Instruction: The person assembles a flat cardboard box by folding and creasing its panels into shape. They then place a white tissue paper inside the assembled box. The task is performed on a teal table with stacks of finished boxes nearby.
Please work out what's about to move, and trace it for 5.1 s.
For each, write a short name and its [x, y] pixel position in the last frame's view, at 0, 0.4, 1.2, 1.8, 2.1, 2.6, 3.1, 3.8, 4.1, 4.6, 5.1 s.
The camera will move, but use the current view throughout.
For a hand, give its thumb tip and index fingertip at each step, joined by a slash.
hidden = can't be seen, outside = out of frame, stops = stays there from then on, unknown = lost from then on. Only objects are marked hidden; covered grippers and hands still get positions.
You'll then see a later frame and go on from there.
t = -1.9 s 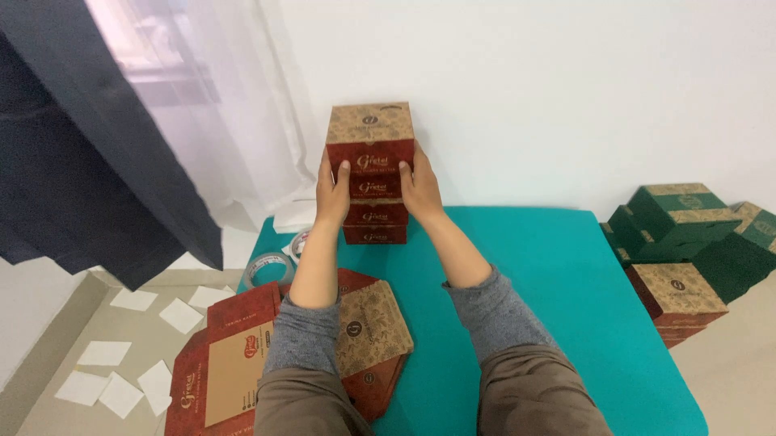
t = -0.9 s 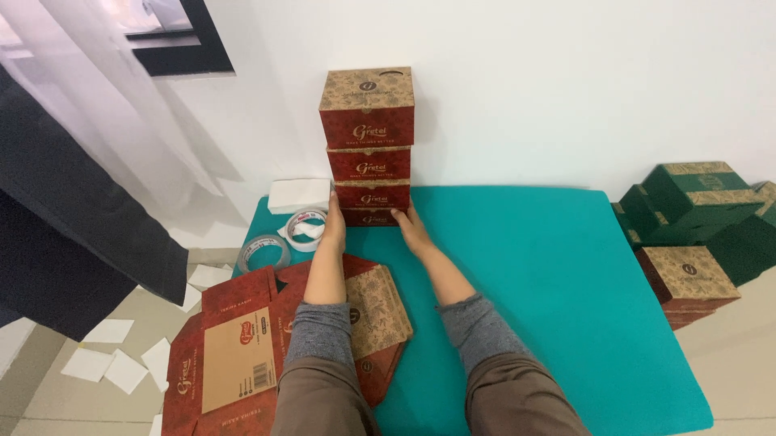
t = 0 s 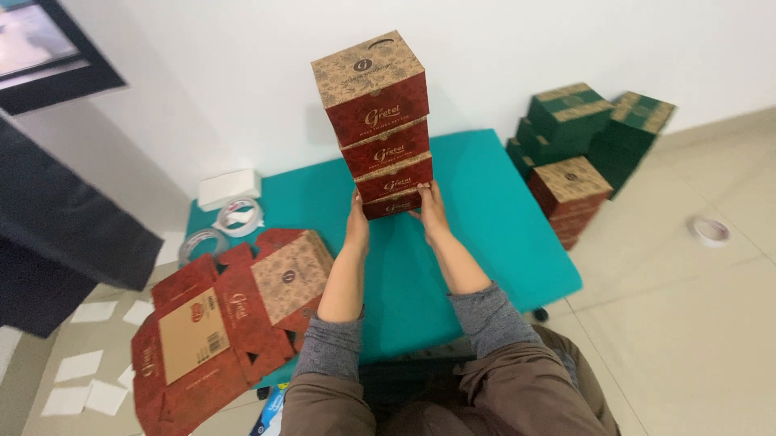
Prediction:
stack of red boxes with tan patterned lids: [381, 131] [510, 134] [653, 198] [598, 218] [589, 222] [588, 223] [596, 231] [592, 214] [592, 218] [590, 220] [575, 209]
left hand: [360, 192]/[359, 186] [429, 214]/[427, 197] [409, 270]/[406, 244] [409, 276]/[402, 254] [408, 305]/[398, 279] [402, 312]/[396, 294] [395, 313]/[393, 300] [386, 316]/[385, 307] [400, 308]/[391, 282] [407, 293]/[402, 268] [402, 285]/[396, 258]
right hand: [418, 178]/[428, 174] [537, 193]/[539, 180] [659, 251]/[648, 241] [595, 257]/[590, 251] [585, 257]/[583, 249] [588, 254]/[584, 249] [598, 247]/[588, 254] [618, 238]/[628, 241] [602, 234]/[616, 240] [601, 235]/[614, 241] [623, 224]/[627, 211]

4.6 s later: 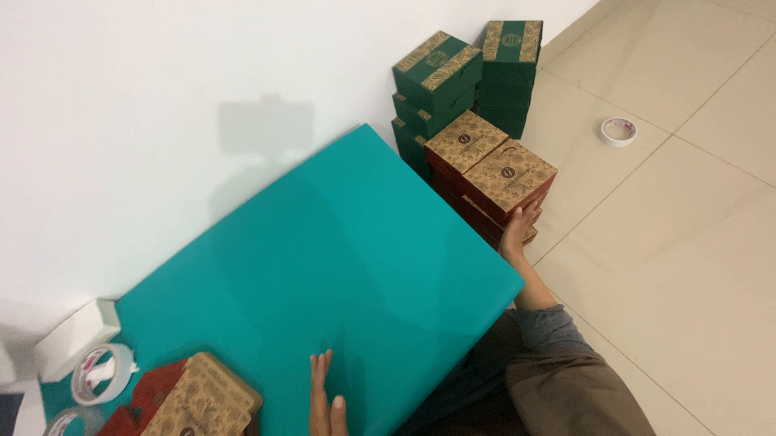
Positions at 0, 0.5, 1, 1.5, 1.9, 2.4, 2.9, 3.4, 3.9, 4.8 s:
flat red and tan cardboard box blank: [182, 406] [182, 406] [182, 406] [214, 423] [223, 425] [231, 426] outside outside [312, 409] [337, 269]
left hand: [341, 396]/[326, 362] [316, 432]/[296, 399] outside outside outside outside outside outside outside [244, 347]/[243, 340]
right hand: [521, 207]/[536, 203] [534, 230]/[534, 205] outside outside outside outside outside outside outside/[253, 405] [319, 241]/[311, 208]

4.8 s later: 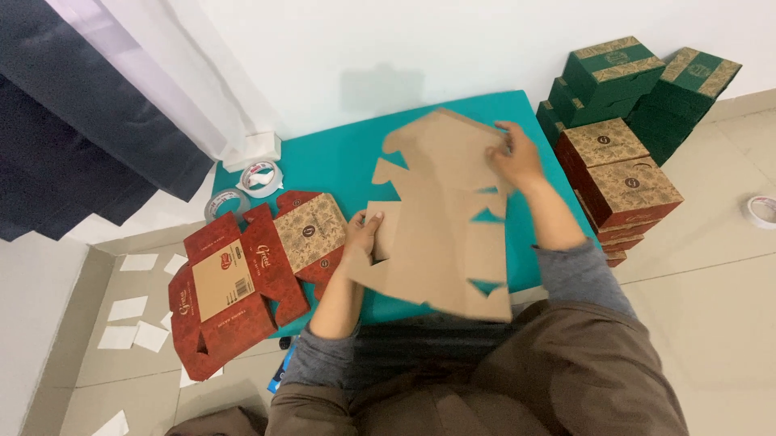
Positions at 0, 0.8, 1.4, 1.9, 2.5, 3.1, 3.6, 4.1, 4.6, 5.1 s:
flat red and tan cardboard box blank: [436, 218] [437, 212] [439, 214] [433, 216] [427, 213] [429, 220] [428, 210] [420, 204] [417, 193] [417, 191]
white tape roll with red-printed core: [261, 178] [261, 178] [261, 178] [261, 178] [261, 178] [261, 178] [261, 178] [261, 178] [256, 154] [249, 155]
left hand: [378, 214]/[375, 211] [387, 238]/[378, 215] [443, 300]/[429, 263] [444, 316]/[424, 267] [418, 312]/[400, 280] [409, 317]/[405, 291] [397, 261]/[395, 250] [356, 246]/[354, 230] [260, 175]/[257, 164] [258, 167]/[255, 164]
right hand: [491, 152]/[498, 124] [435, 297]/[443, 251] [437, 305]/[441, 258] [456, 310]/[465, 260] [483, 297]/[511, 254] [497, 283]/[499, 271] [486, 238]/[502, 210] [428, 265]/[428, 239] [426, 262]/[426, 228] [424, 262]/[425, 227]

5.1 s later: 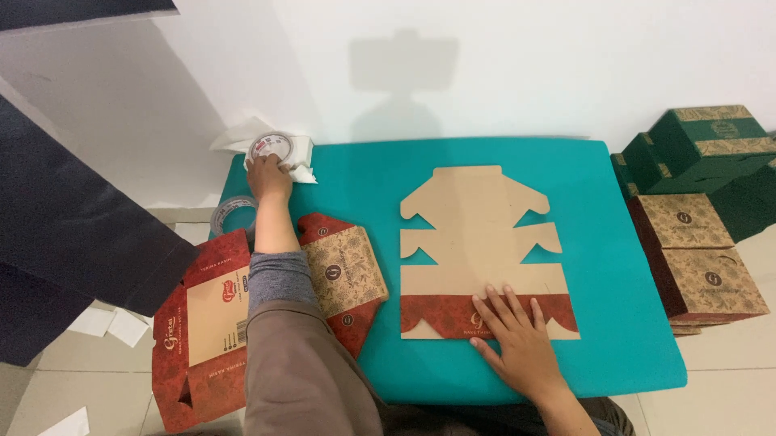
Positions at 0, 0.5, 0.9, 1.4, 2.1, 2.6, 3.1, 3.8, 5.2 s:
flat red and tan cardboard box blank: [480, 257] [485, 260] [490, 269] [486, 275] [488, 275] [487, 294] [494, 293] [490, 279] [493, 285]
left hand: [281, 167]/[278, 162] [299, 181]/[299, 160] [468, 363]/[464, 322] [464, 363]/[470, 324] [458, 353]/[442, 309] [431, 388]/[437, 389] [486, 410]/[496, 384] [501, 402]/[511, 365] [463, 417]/[460, 368]
right hand: [469, 339]/[476, 296] [471, 341]/[480, 298] [478, 358]/[481, 314] [473, 373]/[476, 328] [525, 348]/[546, 302] [561, 396]/[550, 382] [584, 400]/[629, 378] [509, 396]/[520, 347] [489, 395]/[509, 352]

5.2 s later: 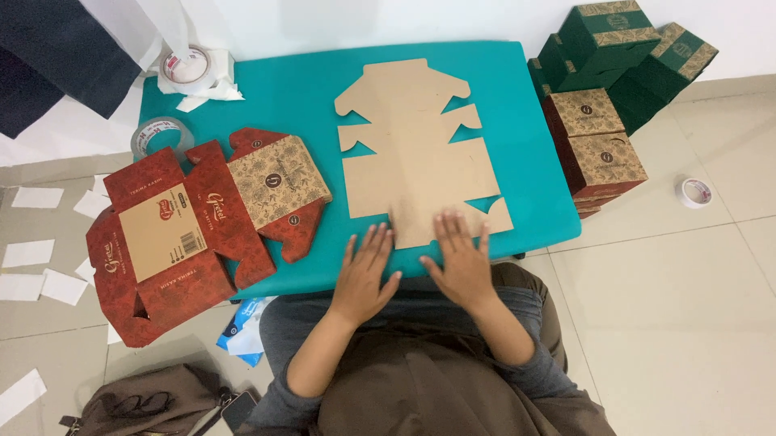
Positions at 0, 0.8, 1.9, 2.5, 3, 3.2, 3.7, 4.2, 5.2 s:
flat red and tan cardboard box blank: [413, 157] [412, 157] [403, 153] [396, 151] [393, 151] [392, 150] [404, 161] [407, 156] [415, 165]
left hand: [398, 272]/[392, 232] [414, 260]/[409, 222] [450, 247]/[452, 221] [440, 243]/[419, 201] [437, 245]/[419, 200] [433, 241]/[420, 196] [381, 236]/[361, 204] [380, 237]/[353, 203] [370, 250]/[354, 226]
right hand: [421, 256]/[435, 219] [413, 267]/[417, 228] [467, 201]/[479, 162] [426, 211]/[424, 180] [427, 222]/[429, 186] [429, 230]/[431, 200] [461, 196]/[485, 157] [431, 233]/[436, 207] [427, 249]/[434, 216]

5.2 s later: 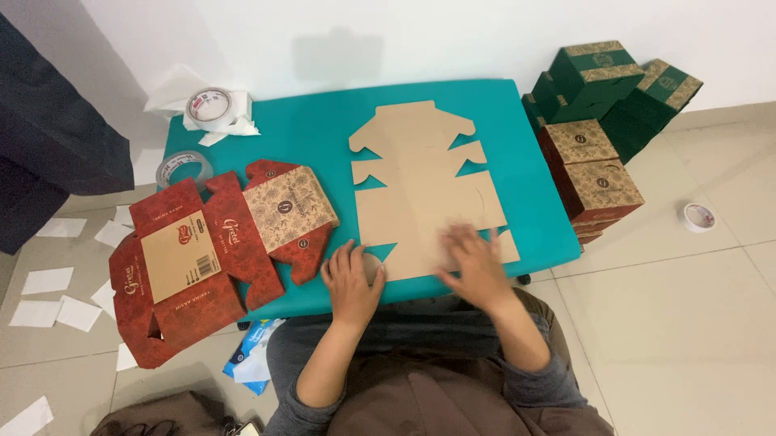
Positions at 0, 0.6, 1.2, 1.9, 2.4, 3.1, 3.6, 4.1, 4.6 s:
left hand: [380, 270]/[364, 247] [378, 273]/[365, 257] [366, 287]/[373, 273] [382, 273]/[400, 232] [388, 236]/[397, 214] [379, 208]/[386, 208] [420, 261]/[421, 235] [394, 240]/[395, 231] [421, 301]/[421, 261]
right hand: [434, 270]/[440, 238] [397, 299]/[398, 258] [428, 264]/[419, 260] [388, 290]/[389, 263] [393, 284]/[398, 242] [392, 286]/[399, 241] [427, 280]/[434, 241] [480, 224]/[482, 213] [477, 164]/[469, 157]

